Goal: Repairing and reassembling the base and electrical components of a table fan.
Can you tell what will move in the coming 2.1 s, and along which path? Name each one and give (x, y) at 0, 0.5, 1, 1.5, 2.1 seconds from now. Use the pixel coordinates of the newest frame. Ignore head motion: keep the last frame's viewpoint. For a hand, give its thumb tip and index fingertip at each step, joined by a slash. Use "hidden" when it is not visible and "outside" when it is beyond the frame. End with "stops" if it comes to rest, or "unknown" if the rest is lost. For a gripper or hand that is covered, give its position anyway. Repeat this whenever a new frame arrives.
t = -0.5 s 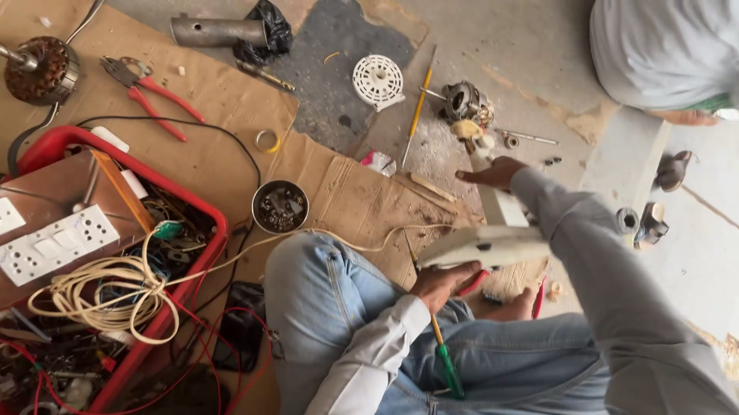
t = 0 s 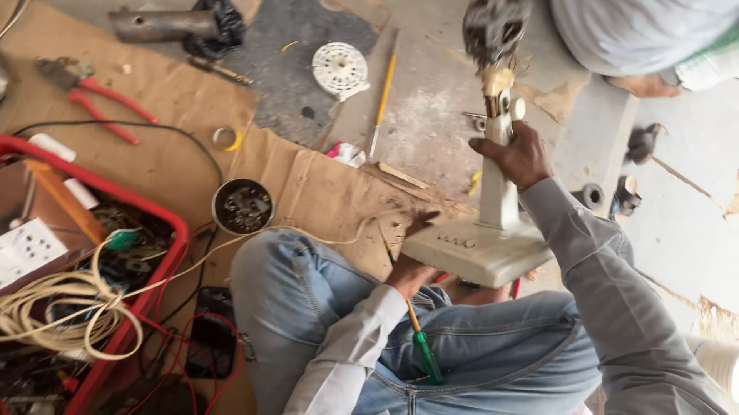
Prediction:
white table fan with exposed motor: (497, 179) (504, 155) (481, 168) (457, 170) (529, 185)
left hand: (449, 244)/(440, 217) (394, 206)/(404, 200) (403, 226)/(400, 232) (422, 249)/(421, 251) (511, 201)/(518, 202)
right hand: (473, 149)/(495, 143) (491, 151)/(513, 138) (474, 165)/(486, 135) (443, 183)/(445, 160) (443, 195)/(447, 172)

